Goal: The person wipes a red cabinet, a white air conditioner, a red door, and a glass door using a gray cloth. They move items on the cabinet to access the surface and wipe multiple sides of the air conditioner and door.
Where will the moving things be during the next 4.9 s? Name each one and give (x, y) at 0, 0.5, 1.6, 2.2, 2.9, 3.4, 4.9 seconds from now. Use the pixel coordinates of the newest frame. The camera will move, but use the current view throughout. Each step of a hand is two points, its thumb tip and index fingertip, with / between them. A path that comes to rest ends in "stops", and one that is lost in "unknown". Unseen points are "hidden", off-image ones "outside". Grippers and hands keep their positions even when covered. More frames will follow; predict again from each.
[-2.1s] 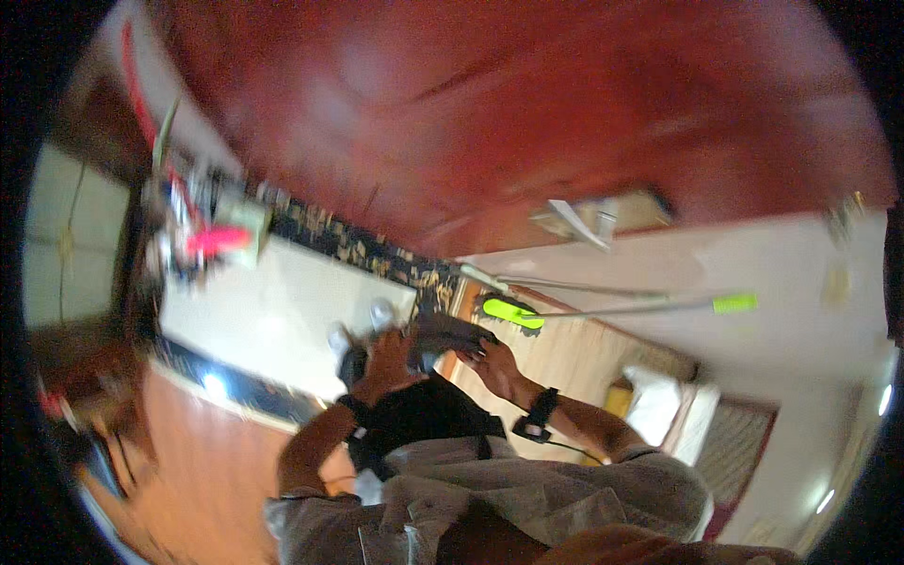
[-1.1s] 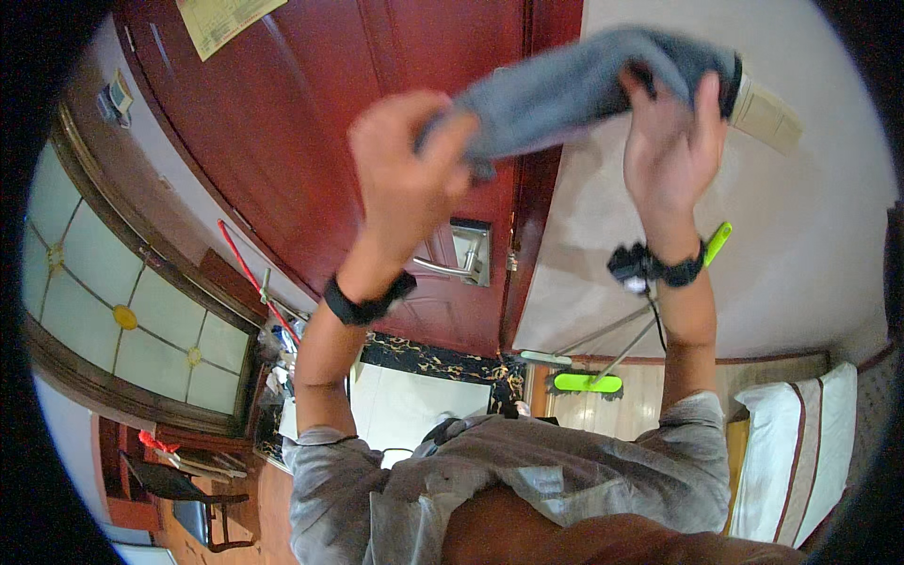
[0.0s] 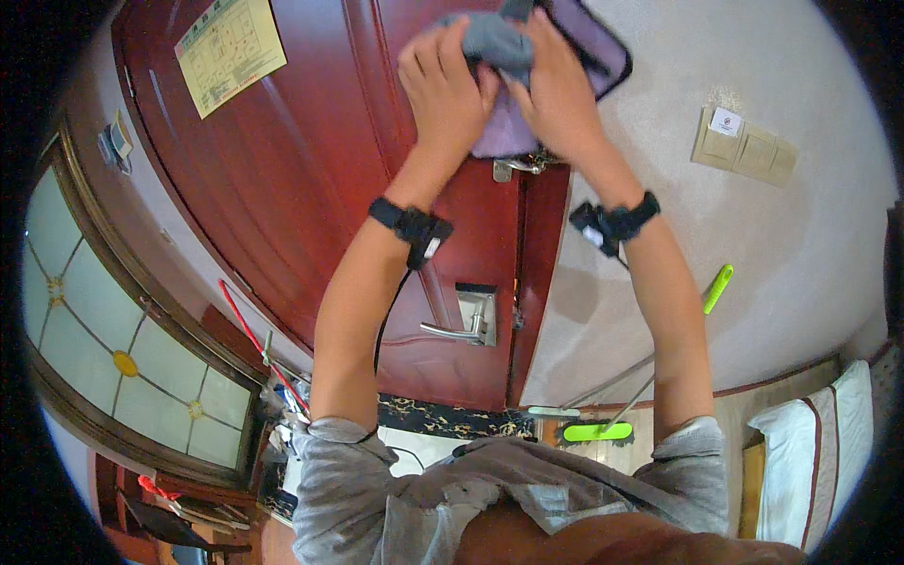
gray and purple cleaning cloth: (516, 71) (588, 229) (530, 320) (489, 360) (497, 404) (512, 434) (184, 475)
left hand: (478, 64)/(462, 24) (535, 211)/(530, 186) (524, 331)/(526, 321) (501, 367)/(486, 360) (513, 479)/(504, 473) (531, 489)/(522, 486) (213, 524)/(200, 518)
right hand: (515, 70)/(522, 20) (571, 229)/(626, 204) (505, 336)/(517, 317) (503, 358)/(495, 358) (508, 409)/(511, 402) (529, 428)/(525, 420) (169, 450)/(178, 459)

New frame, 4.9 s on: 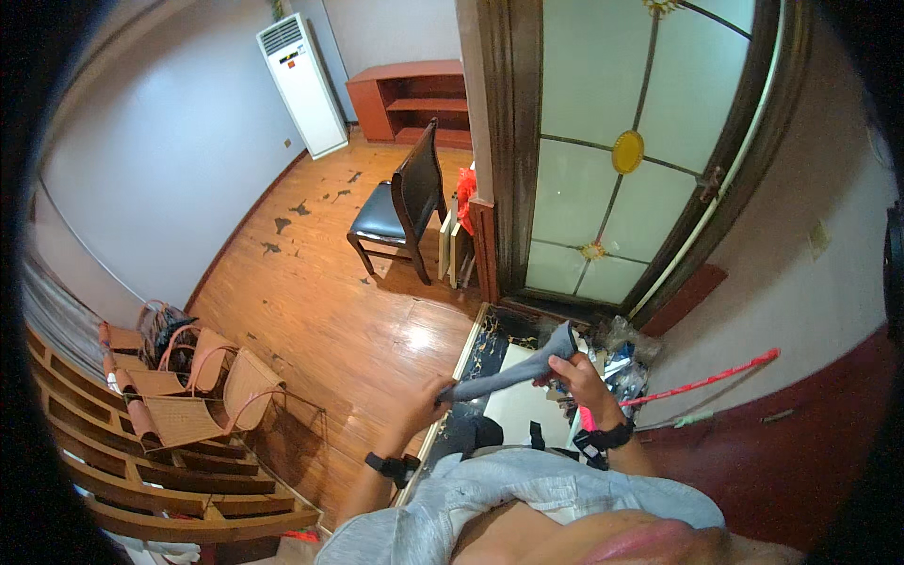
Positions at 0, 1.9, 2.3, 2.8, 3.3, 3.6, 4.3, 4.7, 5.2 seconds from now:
gray and purple cleaning cloth: (516, 370) (663, 69) (717, 103) (709, 103) (659, 107) (655, 106) (655, 105) (653, 102) (644, 96)
frosted glass door with yellow medallion: (629, 151) (631, 149) (620, 170) (624, 166) (615, 184) (621, 188) (612, 195) (612, 192) (624, 171)
left hand: (451, 402)/(453, 384) (704, 86)/(710, 65) (689, 79)/(700, 70) (679, 75)/(691, 71) (655, 75)/(664, 74) (652, 75)/(661, 73) (651, 81)/(663, 76) (651, 77)/(662, 73) (625, 61)/(636, 55)
right hand: (552, 360)/(541, 369) (713, 70)/(717, 58) (752, 95)/(764, 94) (745, 96)/(753, 103) (690, 178)/(694, 186) (691, 184)/(694, 197) (692, 204)/(695, 212) (693, 197)/(697, 207) (669, 120)/(673, 113)

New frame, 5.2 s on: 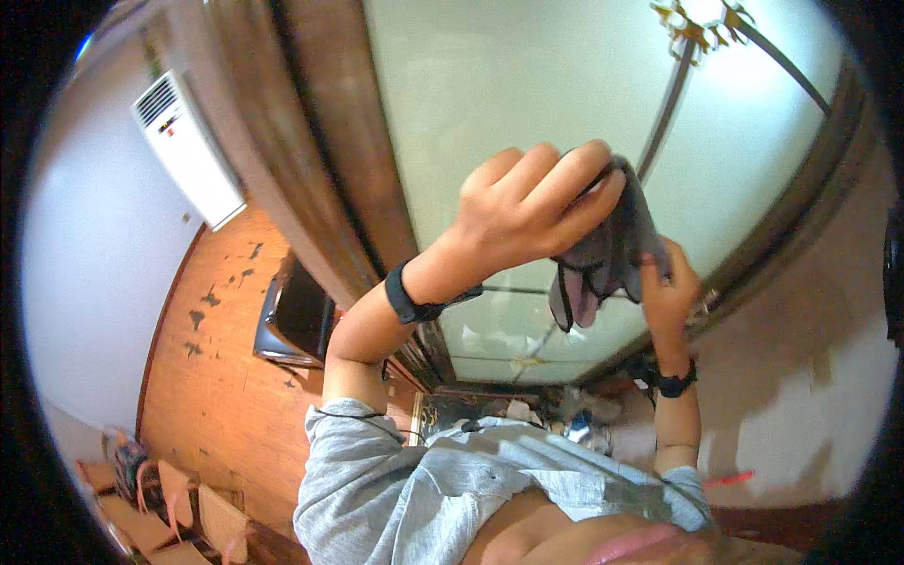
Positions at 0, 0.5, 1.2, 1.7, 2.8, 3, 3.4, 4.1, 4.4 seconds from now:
gray and purple cleaning cloth: (610, 237) (327, 132) (565, 110) (757, 146) (602, 131) (741, 167) (761, 159) (302, 148) (412, 147)
left hand: (580, 184)/(613, 173) (253, 63)/(253, 25) (567, 113)/(556, 53) (762, 186)/(783, 159) (627, 147)/(627, 96) (750, 185)/(768, 149) (741, 191)/(759, 167) (270, 170)/(259, 144) (374, 169)/(364, 143)
right hand: (647, 254)/(656, 236) (374, 53)/(410, 11) (574, 127)/(580, 73) (770, 189)/(792, 169) (669, 111)/(712, 94) (769, 185)/(789, 161) (733, 187)/(767, 168) (320, 201)/(293, 165) (437, 189)/(422, 158)

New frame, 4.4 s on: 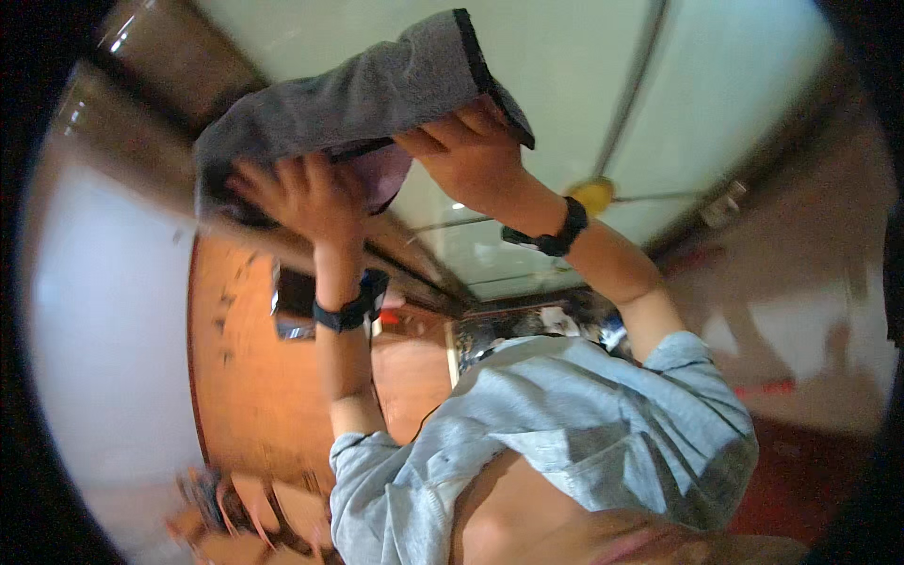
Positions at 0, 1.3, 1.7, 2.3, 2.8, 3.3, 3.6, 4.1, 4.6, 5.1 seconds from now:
gray and purple cleaning cloth: (367, 113) (366, 160) (313, 178) (630, 108) (739, 143) (344, 178) (310, 227) (443, 145) (658, 155) (221, 257)
left hand: (333, 152)/(310, 128) (233, 194)/(219, 170) (302, 225)/(240, 215) (630, 116)/(613, 70) (723, 159)/(742, 147) (303, 185)/(243, 175) (286, 247)/(234, 248) (445, 172)/(395, 119) (609, 186)/(629, 168) (205, 262)/(183, 239)
right hand: (413, 151)/(383, 123) (376, 163)/(372, 124) (318, 199)/(289, 180) (672, 133)/(676, 119) (723, 143)/(751, 150) (379, 178)/(372, 124) (350, 252)/(323, 243) (510, 142)/(530, 116) (654, 151)/(670, 137) (270, 245)/(269, 229)

